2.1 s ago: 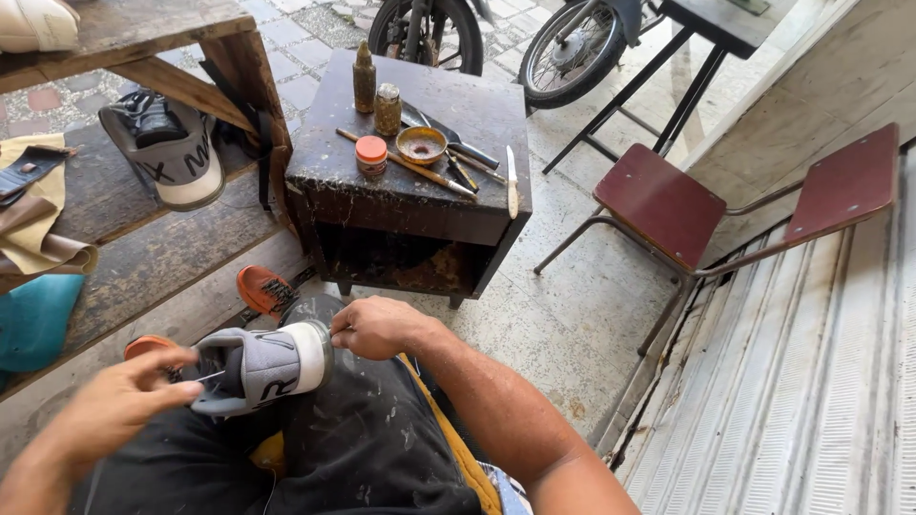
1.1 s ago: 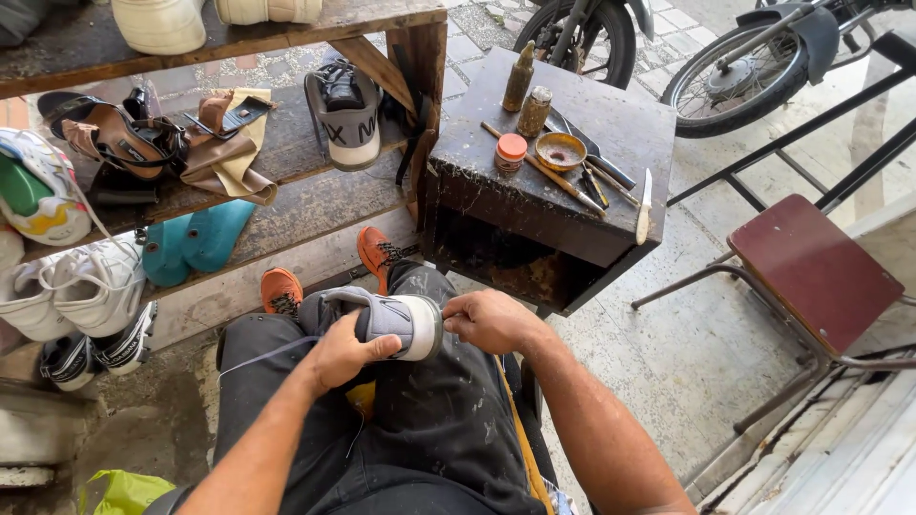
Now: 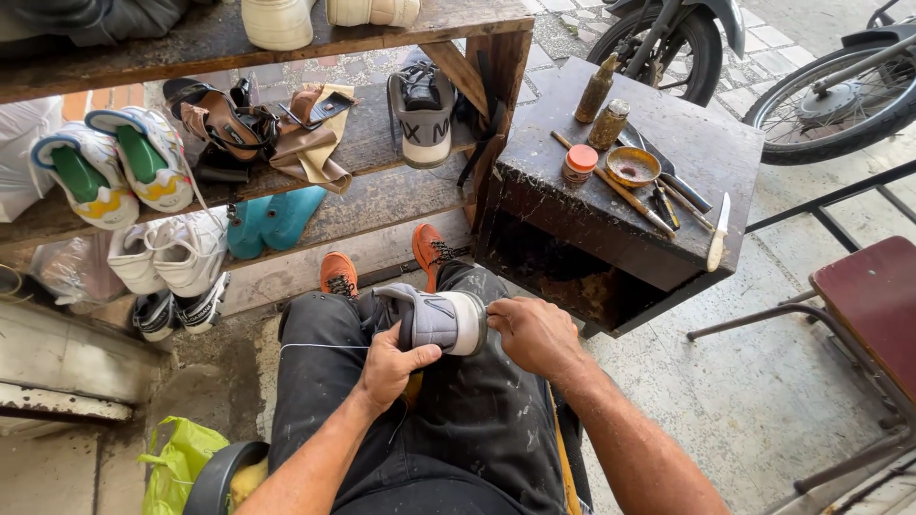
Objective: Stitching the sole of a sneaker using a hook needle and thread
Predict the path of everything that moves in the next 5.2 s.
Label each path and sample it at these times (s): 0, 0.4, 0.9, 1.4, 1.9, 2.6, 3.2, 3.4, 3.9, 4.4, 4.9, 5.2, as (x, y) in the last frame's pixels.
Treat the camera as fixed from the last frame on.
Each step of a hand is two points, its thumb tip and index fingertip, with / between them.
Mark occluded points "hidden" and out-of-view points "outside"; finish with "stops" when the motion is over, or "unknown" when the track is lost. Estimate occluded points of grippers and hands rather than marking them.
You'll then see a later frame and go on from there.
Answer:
gray sneaker with white sole: (434, 319) (423, 320) (422, 329) (417, 328) (413, 332) (405, 325) (405, 325) (405, 325) (400, 316) (395, 317) (400, 327) (380, 331)
orange-handled hook needle: (495, 316) (524, 325) (528, 324) (532, 323) (526, 330) (427, 465) (460, 471) stops
white stitching thread: (323, 345) (323, 345) (323, 345) (323, 345) (323, 345) (323, 345) (479, 325) (479, 322) (472, 331) (451, 363) (450, 330) (455, 333)
left hand: (452, 346)/(443, 334) (452, 344)/(433, 327) (441, 362)/(399, 341) (447, 355)/(409, 329) (440, 360)/(403, 328) (378, 375)/(355, 326) (400, 323)/(399, 308) (410, 325)/(409, 309) (460, 357)/(439, 314) (438, 348)/(419, 315) (431, 377)/(409, 324) (291, 328)/(273, 314)
right hand: (491, 319)/(488, 314) (477, 317)/(479, 315) (466, 343)/(482, 329) (464, 340)/(504, 324) (461, 350)/(491, 335) (441, 466)/(431, 433) (526, 330)/(540, 328) (529, 328)/(544, 324) (552, 331)/(548, 321) (522, 439)/(521, 429) (464, 371)/(457, 307) (545, 335)/(535, 354)

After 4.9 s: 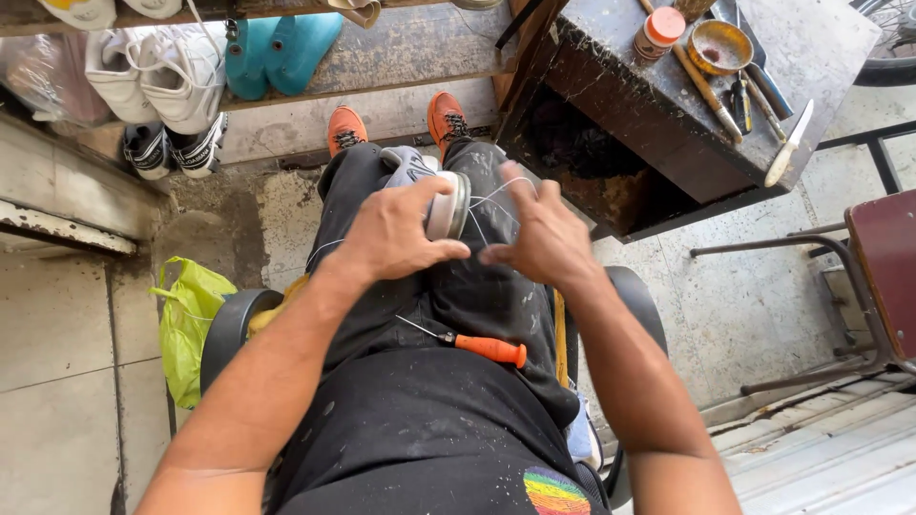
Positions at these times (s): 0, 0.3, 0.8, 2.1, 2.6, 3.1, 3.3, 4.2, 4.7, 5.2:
gray sneaker with white sole: (432, 195) (406, 196) (406, 196) (423, 199) (390, 197) (392, 196) (392, 197) (395, 195) (412, 203) (415, 205)
orange-handled hook needle: (475, 345) (475, 345) (475, 345) (470, 342) (522, 311) (492, 291) (491, 293) (489, 271) (501, 265) (483, 261)
white stitching thread: (491, 205) (499, 208) (241, 247) (496, 230) stops
left hand: (464, 250)/(446, 191) (311, 178)/(291, 159) (86, 244)/(67, 249) (421, 232)/(386, 155) (380, 223)/(369, 159) (373, 223)/(368, 161) (373, 221)/(367, 159) (390, 235)/(373, 158) (415, 239)/(390, 170) (416, 243)/(399, 177)
right hand: (494, 250)/(497, 182) (598, 223)/(582, 241) (464, 248)/(511, 169) (487, 364)/(478, 341) (522, 341)/(511, 296) (487, 313)/(483, 278) (486, 318)/(482, 277) (499, 278)/(482, 254) (519, 273)/(498, 252) (497, 266)/(475, 247)

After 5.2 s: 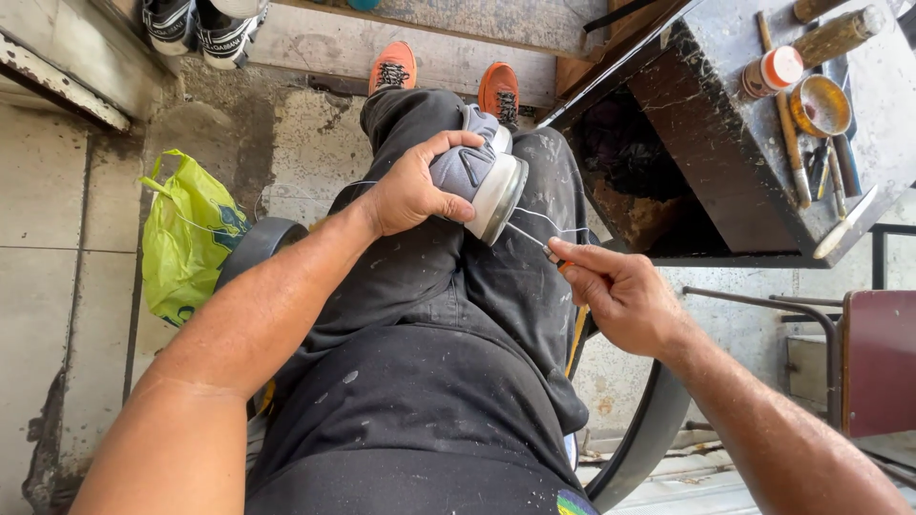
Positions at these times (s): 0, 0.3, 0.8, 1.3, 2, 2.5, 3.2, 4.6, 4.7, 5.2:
gray sneaker with white sole: (479, 176) (477, 174) (486, 187) (476, 187) (468, 184) (469, 185) (467, 181) (469, 193) stops
orange-handled hook needle: (560, 262) (548, 249) (555, 264) (530, 268) (512, 256) (530, 268) (516, 252) (506, 261) (501, 258) (518, 269)
left hand: (480, 219)/(480, 142) (476, 217)/(478, 144) (486, 225)/(488, 153) (481, 229)/(470, 143) (471, 221)/(469, 147) (471, 216)/(474, 164) (471, 220)/(475, 164) (471, 217)/(466, 157) (471, 217)/(466, 159) (470, 216)/(468, 165)
right hand: (567, 269)/(548, 242) (558, 259)/(539, 233) (562, 278)/(547, 245) (547, 291)/(528, 272) (523, 275)/(504, 258) (522, 271)/(504, 246) (531, 277)/(515, 257) (517, 277)/(505, 264) (518, 276)/(501, 263) (511, 277)/(496, 258)

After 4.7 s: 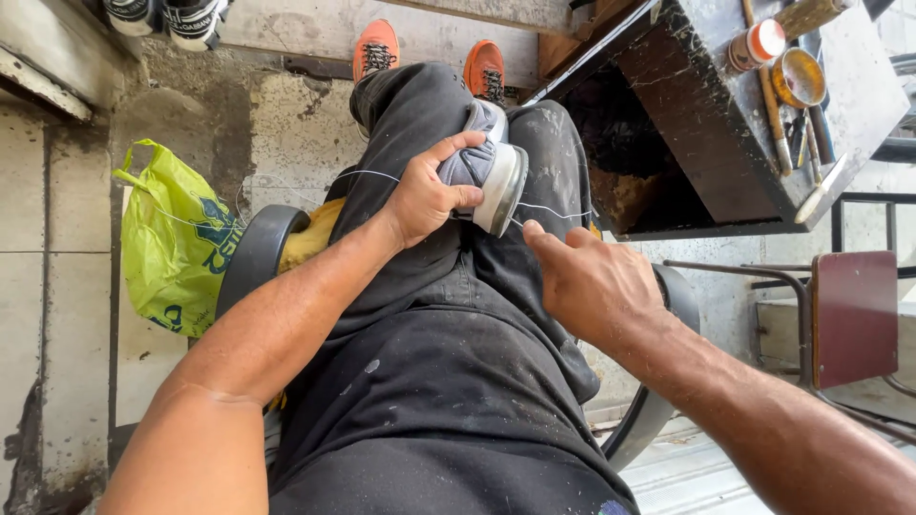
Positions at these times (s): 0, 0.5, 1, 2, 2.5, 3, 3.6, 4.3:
gray sneaker with white sole: (484, 169) (483, 167) (484, 166) (513, 165) (565, 140) (587, 145) (572, 142) (566, 137)
orange-handled hook needle: (528, 230) (547, 240) (545, 237) (559, 210) (629, 166) (636, 166) (643, 166) (636, 173)
white stitching thread: (555, 213) (555, 213) (555, 213) (555, 213) (555, 213) (555, 213) (486, 108) (488, 61)
left hand: (485, 193)/(478, 135) (484, 193)/(480, 141) (485, 194)/(480, 138) (519, 152)/(490, 86) (588, 88)/(561, 68) (588, 105)/(581, 80) (475, 98)/(467, 108) outside
right hand: (548, 247)/(527, 236) (541, 248)/(522, 231) (540, 243)/(524, 230) (552, 212)/(562, 209) (626, 174)/(616, 172) (629, 171)/(616, 167) (637, 183)/(623, 189) (634, 178)/(616, 187)

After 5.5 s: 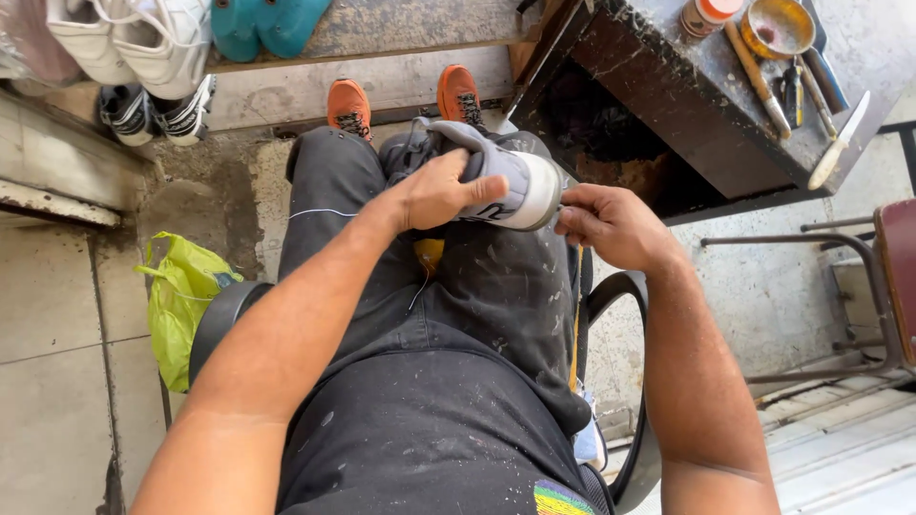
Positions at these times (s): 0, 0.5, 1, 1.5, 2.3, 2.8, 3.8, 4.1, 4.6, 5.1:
gray sneaker with white sole: (487, 177) (497, 177) (486, 175) (473, 180) (471, 186) (471, 179) (470, 174) (450, 167) (449, 164) (418, 183)
orange-handled hook needle: (567, 209) (566, 189) (556, 184) (538, 201) (548, 210) (617, 209) (504, 351) stops
white stitching thread: (322, 212) (322, 212) (322, 212) (322, 212) (322, 212) (322, 212) (532, 203) (567, 210) (603, 268) (489, 199)
left hand: (505, 177)/(477, 193) (523, 191)/(510, 188) (502, 221)/(489, 188) (481, 216)/(450, 198) (487, 224)/(454, 180) (474, 215)/(442, 169) (452, 187)/(447, 163) (501, 241)/(491, 159) (496, 229)/(483, 152) (284, 153)/(262, 121)
right hand: (563, 212)/(550, 209) (561, 207)/(554, 217) (551, 200)/(549, 191) (518, 221)/(540, 205) (512, 226)/(540, 210) (554, 199)/(600, 194) (555, 213)/(572, 225) (642, 239)/(675, 241) (693, 377)/(724, 388) (509, 219)/(517, 220)

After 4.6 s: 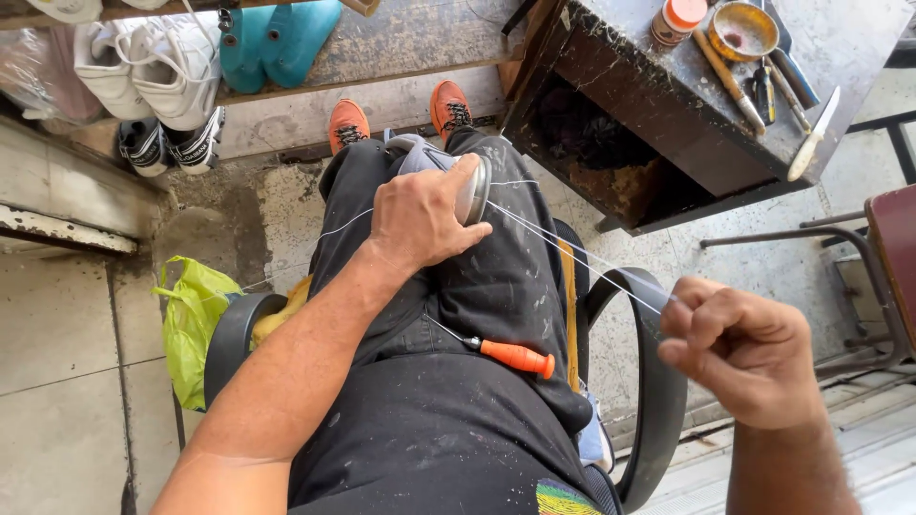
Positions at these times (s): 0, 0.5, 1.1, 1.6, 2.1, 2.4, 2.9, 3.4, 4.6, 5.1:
gray sneaker with white sole: (441, 173) (414, 193) (414, 193) (426, 187) (428, 193) (492, 189) (475, 184) (488, 200) (487, 189) (392, 190)
white stitching thread: (572, 249) (479, 203) (348, 238) (365, 226) (319, 256) (383, 176) (357, 230) (353, 247) (365, 225) (365, 225)
left hand: (488, 232)/(471, 160) (289, 170)/(268, 142) (225, 249)/(178, 211) (315, 221)/(308, 252) (232, 259)/(220, 316) (361, 223)/(334, 179) (526, 220)/(528, 221) (521, 240)/(519, 247) (565, 214)/(588, 165) (356, 200)/(340, 170)
right hand: (669, 352)/(695, 359) (498, 220)/(506, 222) (479, 253)/(509, 188) (447, 227)/(506, 238) (454, 230)/(505, 237) (552, 224)/(601, 235) (596, 248)/(635, 259) (607, 244)/(633, 257) (568, 313)/(581, 295) (536, 379)/(523, 360)

